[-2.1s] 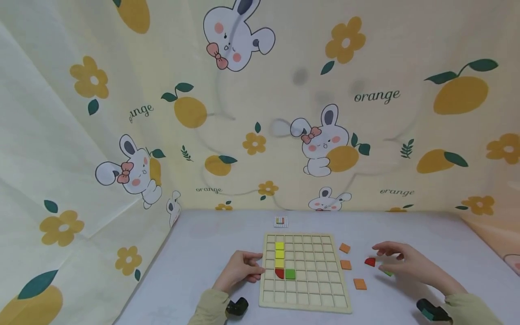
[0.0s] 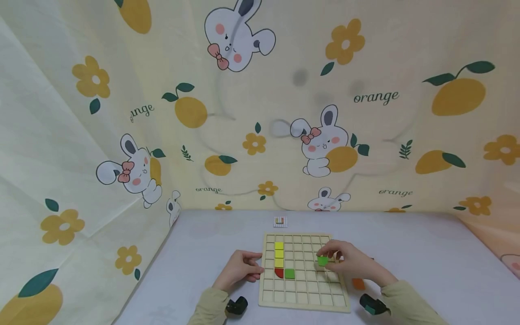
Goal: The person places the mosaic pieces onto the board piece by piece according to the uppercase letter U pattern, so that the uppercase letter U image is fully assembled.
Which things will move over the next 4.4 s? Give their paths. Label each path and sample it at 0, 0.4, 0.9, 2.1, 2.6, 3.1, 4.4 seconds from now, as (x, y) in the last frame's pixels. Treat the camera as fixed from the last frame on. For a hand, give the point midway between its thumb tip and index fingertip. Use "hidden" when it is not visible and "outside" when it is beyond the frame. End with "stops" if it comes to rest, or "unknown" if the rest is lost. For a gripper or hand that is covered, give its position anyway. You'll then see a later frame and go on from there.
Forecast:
green square tile: (323, 261) (304, 271) (301, 274) stops
right hand: (325, 261) (306, 271) (304, 273) (304, 272) (332, 259) (366, 254) (374, 262)

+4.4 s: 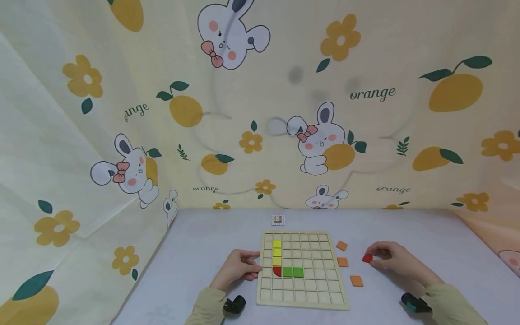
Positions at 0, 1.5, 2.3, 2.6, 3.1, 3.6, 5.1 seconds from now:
red quarter-circle tile: (368, 258) (370, 257) (338, 249) (324, 255) (312, 266) (309, 270) (308, 271)
right hand: (371, 259) (371, 254) (343, 247) (327, 251) (316, 260) (310, 264) (311, 270)

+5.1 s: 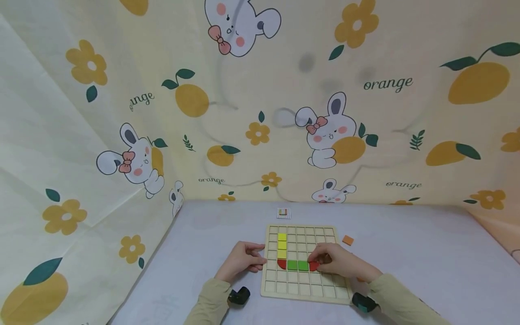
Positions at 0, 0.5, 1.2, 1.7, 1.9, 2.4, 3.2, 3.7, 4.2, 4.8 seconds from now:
orange square tile: (363, 277) (363, 277) (363, 277) (363, 277) (363, 277) (363, 277) (340, 259) (317, 256) stops
right hand: (316, 265) (316, 263) (348, 259) (367, 273) (366, 275) (366, 275) (344, 259) (322, 254) stops

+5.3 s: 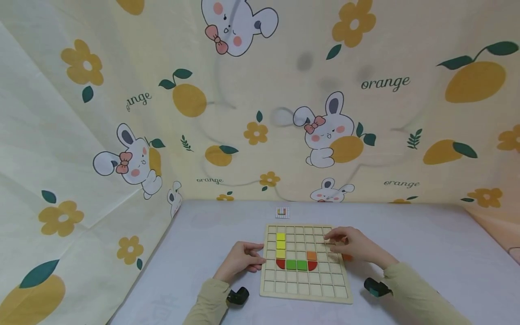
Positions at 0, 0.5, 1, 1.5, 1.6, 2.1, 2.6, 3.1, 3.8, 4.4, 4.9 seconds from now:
orange square tile: (347, 257) (347, 257) (347, 256) (347, 250) (344, 245) (319, 242) (311, 248) stops
right hand: (331, 244) (347, 250) (351, 255) (352, 249) (349, 244) (324, 242) (315, 247) (315, 244) stops

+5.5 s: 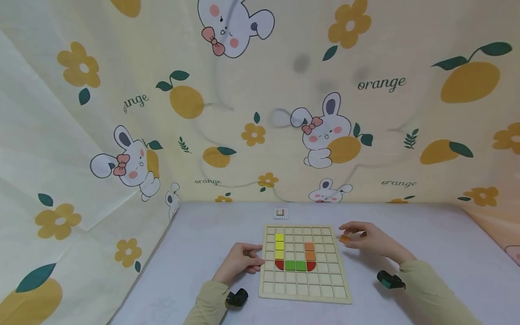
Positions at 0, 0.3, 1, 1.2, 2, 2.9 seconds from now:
orange square tile: (344, 239) (344, 239) (348, 240) (351, 241) (321, 237) (311, 238)
right hand: (346, 236) (347, 237) (351, 241) (354, 241) (323, 236) (314, 235)

